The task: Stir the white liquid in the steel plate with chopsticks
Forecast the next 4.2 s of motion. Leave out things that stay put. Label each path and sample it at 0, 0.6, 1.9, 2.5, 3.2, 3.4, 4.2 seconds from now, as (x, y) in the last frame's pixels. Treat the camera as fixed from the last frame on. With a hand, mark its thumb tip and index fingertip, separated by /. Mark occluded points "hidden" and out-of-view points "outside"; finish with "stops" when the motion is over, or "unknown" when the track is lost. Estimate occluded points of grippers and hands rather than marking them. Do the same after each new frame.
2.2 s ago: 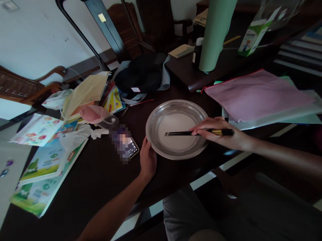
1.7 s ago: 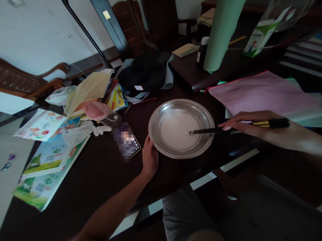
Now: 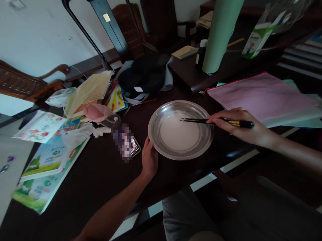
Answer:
pair of black chopsticks with gold bands: (215, 122) (206, 134) (203, 124) (210, 138) (240, 130) (216, 140) (233, 133)
right hand: (211, 121)/(206, 124) (203, 132)/(196, 135) (200, 124)/(194, 126) (208, 139)/(201, 140) (234, 130)/(225, 130) (213, 141)/(206, 142) (230, 132)/(220, 133)

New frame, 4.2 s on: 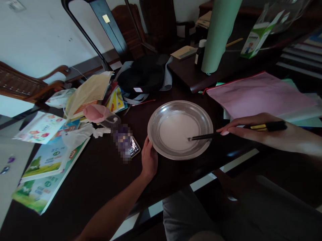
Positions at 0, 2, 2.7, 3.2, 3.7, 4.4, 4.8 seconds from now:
pair of black chopsticks with gold bands: (231, 133) (222, 139) (230, 127) (198, 126) (228, 134) (210, 119) (224, 139)
right hand: (228, 132)/(219, 133) (218, 135)/(211, 140) (225, 125)/(217, 129) (196, 126)/(189, 128) (225, 130)/(218, 135) (207, 117)/(201, 121) (219, 135)/(214, 140)

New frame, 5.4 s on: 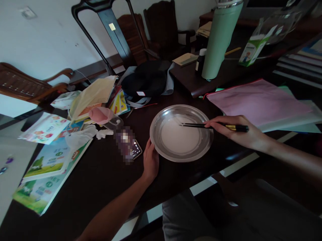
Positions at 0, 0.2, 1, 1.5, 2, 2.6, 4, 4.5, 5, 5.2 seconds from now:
pair of black chopsticks with gold bands: (214, 127) (229, 133) (216, 125) (211, 141) (219, 127) (202, 135) (228, 128) (201, 135) (230, 129) (218, 140)
right hand: (209, 124)/(204, 128) (223, 129)/(217, 133) (211, 124)/(205, 127) (207, 142)/(200, 143) (213, 124)/(209, 127) (199, 135)/(192, 136) (223, 126)/(217, 128) (198, 135)/(192, 136) (225, 127)/(219, 129) (215, 137)/(209, 140)

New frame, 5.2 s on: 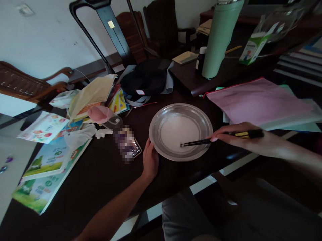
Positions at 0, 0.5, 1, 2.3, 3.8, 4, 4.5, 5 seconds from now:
pair of black chopsticks with gold bands: (218, 139) (203, 126) hidden (198, 132) (228, 134) (205, 137) (221, 123) (203, 137)
right hand: (215, 136)/(209, 139) (200, 126)/(194, 128) unknown

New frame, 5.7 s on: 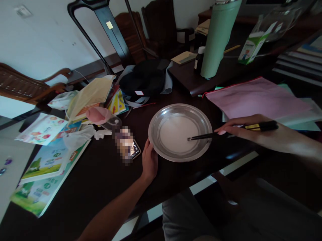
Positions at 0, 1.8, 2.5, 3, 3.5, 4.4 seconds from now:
pair of black chopsticks with gold bands: hidden (215, 137) (219, 130) (200, 125) (217, 138) (226, 132)
left hand: (152, 142)/(155, 137) (143, 139)/(148, 129) (151, 132)/(152, 125) (148, 132)/(154, 128) stops

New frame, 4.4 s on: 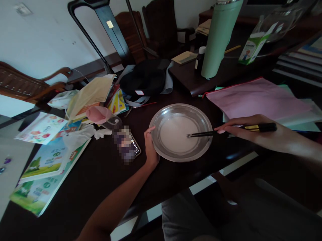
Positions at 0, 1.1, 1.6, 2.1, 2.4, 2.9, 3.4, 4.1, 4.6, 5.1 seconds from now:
pair of black chopsticks with gold bands: (227, 132) (223, 137) (205, 125) (202, 130) (200, 133) (231, 128) (198, 130) (216, 141) (218, 123) (207, 140)
right hand: (224, 128)/(216, 131) (219, 134)/(213, 138) (202, 124)/(196, 126) unknown

